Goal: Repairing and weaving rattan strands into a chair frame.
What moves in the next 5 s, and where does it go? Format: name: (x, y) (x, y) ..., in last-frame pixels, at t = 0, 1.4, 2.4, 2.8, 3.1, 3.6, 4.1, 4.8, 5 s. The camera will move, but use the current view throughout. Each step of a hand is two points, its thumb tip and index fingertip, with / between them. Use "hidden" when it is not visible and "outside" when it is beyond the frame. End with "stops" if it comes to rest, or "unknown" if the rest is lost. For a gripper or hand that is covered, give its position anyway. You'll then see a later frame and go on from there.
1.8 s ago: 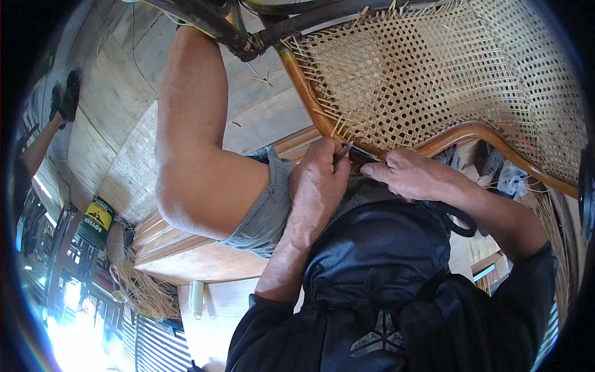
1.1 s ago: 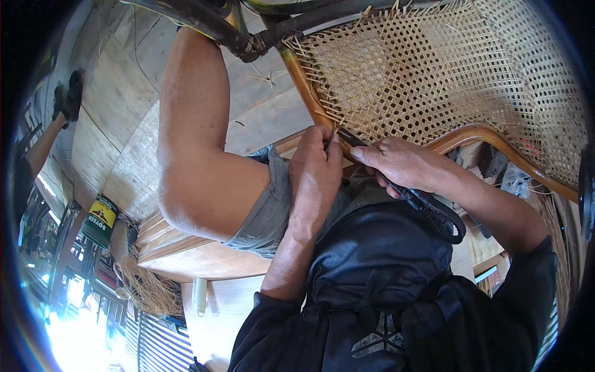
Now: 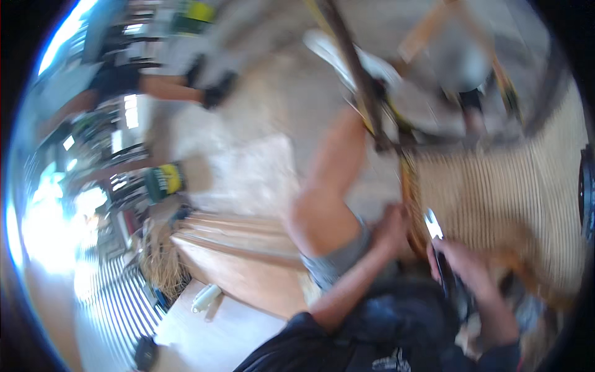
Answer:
black-handled scissors: (443, 260) (470, 265) (436, 270) (434, 269) (437, 270) (479, 315) (486, 306) hidden hidden
small metal weaving pick: hidden hidden (405, 211) (405, 207) (399, 206) (408, 217) (413, 214) stops
left hand: (408, 216)/(403, 213) (412, 199)/(408, 194) (413, 212)/(411, 209) (413, 212)/(411, 210) (408, 205)/(408, 203) (411, 221)/(411, 213) (413, 219)/(415, 210) (415, 218)/(416, 210) (420, 218)/(416, 214)
right hand: (436, 238)/(431, 258) (477, 225)/(462, 239) (426, 238)/(425, 260) (425, 237)/(424, 258) (426, 246)/(426, 265) (474, 315)/(482, 308) (483, 303)/(490, 294) (432, 217)/(429, 211) (430, 218)/(428, 212)

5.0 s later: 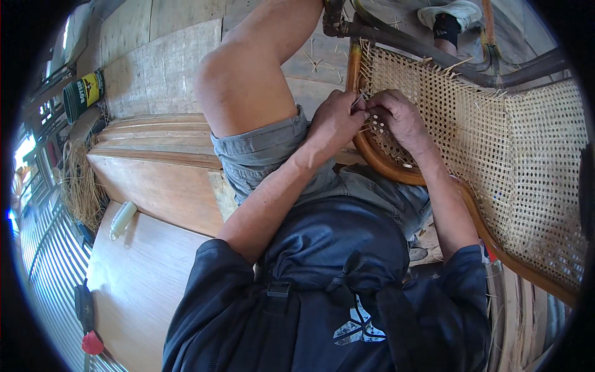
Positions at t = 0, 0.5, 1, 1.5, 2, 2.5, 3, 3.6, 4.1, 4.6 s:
small metal weaving pick: (357, 102) (353, 120) (358, 123) (358, 123) (357, 122) (361, 122) (361, 123) (338, 127) (363, 136) (385, 146)
left hand: (361, 111)/(357, 107) (362, 125)/(355, 125) (366, 129)/(359, 127) (367, 129)/(359, 126) (365, 128)/(360, 124) (365, 130)/(361, 125) (367, 130)/(362, 126) (347, 123)/(351, 120) (359, 122)/(356, 109) (375, 151)/(378, 116)
right hand: (374, 114)/(373, 105) (374, 117)/(368, 106) (376, 121)/(368, 111) (382, 122)/(372, 112) (381, 121)/(373, 119) (376, 108)/(378, 109) (375, 118)/(374, 112) (383, 110)/(383, 108) (390, 109)/(390, 112) (391, 110)/(391, 112)

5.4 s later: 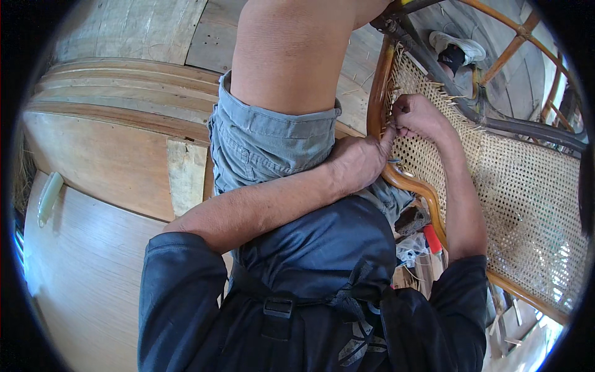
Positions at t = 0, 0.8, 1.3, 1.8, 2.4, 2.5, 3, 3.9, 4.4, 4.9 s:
small metal weaving pick: (392, 162) (390, 164) (383, 167) (377, 170) (379, 171) (378, 171) (379, 172) (381, 165) (395, 160) (406, 163)
left hand: (375, 157)/(386, 123) (369, 158)/(384, 128) (362, 164)/(380, 129) (357, 168)/(378, 129) (361, 172)/(383, 131) (360, 173)/(382, 131) (356, 175)/(382, 131) (373, 173)/(375, 128) (385, 165)/(384, 124) (392, 166)/(389, 128)
right hand: (399, 119)/(398, 121) (399, 121)/(392, 115) (405, 111)/(401, 106) (408, 107)/(406, 102) (411, 116)/(412, 108) (400, 122)/(399, 114) (396, 125)/(388, 118) (398, 125)/(389, 115) (400, 121)/(393, 113) (402, 117)/(395, 114)

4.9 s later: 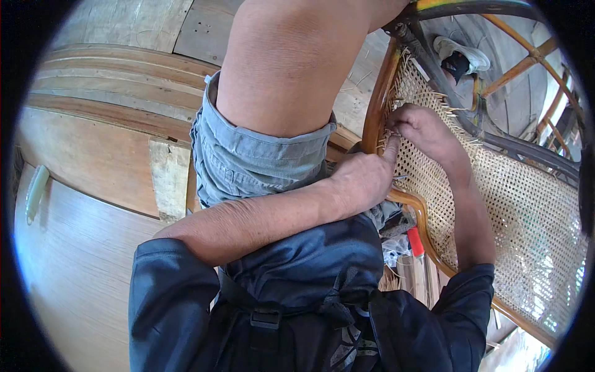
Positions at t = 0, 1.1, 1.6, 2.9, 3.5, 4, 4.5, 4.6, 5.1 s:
small metal weaving pick: (400, 177) (404, 177) (402, 177) (366, 105) stops
left hand: (385, 179)/(385, 138) (380, 175)/(395, 139) (379, 175)/(395, 139) (374, 116)/(363, 122) (386, 121)/(371, 130) (379, 125)/(363, 130) (372, 123)/(359, 120) (375, 123)/(363, 119) (380, 126)/(369, 125)
right hand: (400, 128)/(394, 123) (397, 128)/(396, 120) (400, 130)/(392, 121) (390, 113)/(392, 113) (388, 133)/(388, 130) (384, 138)/(389, 134) (395, 128)/(395, 128) (396, 117)/(395, 119) (385, 118)/(385, 111)

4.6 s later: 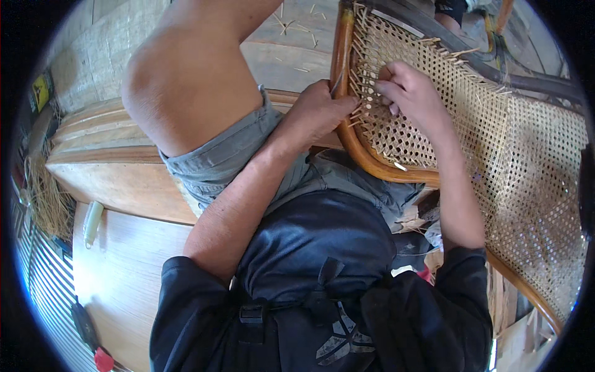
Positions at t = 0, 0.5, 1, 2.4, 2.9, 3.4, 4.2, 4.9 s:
small metal weaving pick: (337, 82) (332, 82) (334, 94) (340, 86) (350, 86) (352, 89) (339, 93) (333, 82)
left hand: (354, 99)/(347, 98) (356, 101)/(349, 103) (348, 103)/(342, 104) (352, 106)/(346, 110) (359, 103)/(354, 103) (360, 108)/(349, 107) (352, 104)/(352, 101) (349, 90)/(327, 101)
right hand: (375, 85)/(379, 87) (371, 89)/(371, 81) (371, 92)/(372, 87) (371, 100)/(364, 92) (369, 99)/(366, 88) (374, 108)/(367, 97) (358, 84)/(359, 76) (406, 75)/(400, 72)

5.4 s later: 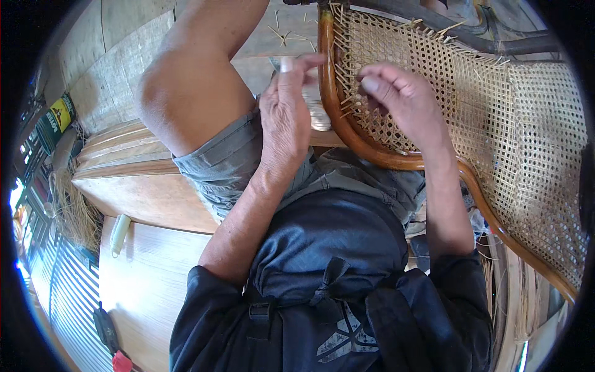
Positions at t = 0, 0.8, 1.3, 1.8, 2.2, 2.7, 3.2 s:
small metal weaving pick: (279, 65) (368, 90) (360, 99) (356, 91) (420, 160) (388, 186) hidden
left hand: (307, 63)/(320, 61) (350, 101)/(340, 87) (347, 104)/(339, 92) (346, 100)/(339, 84) outside (407, 191)/(399, 182) (326, 100)/(323, 92)
right hand: (362, 83)/(355, 74) (373, 93)/(380, 97) (369, 99)/(378, 103) (374, 98)/(382, 98) (419, 169)/(424, 159) (379, 193)/(400, 167) (422, 152)/(423, 143)

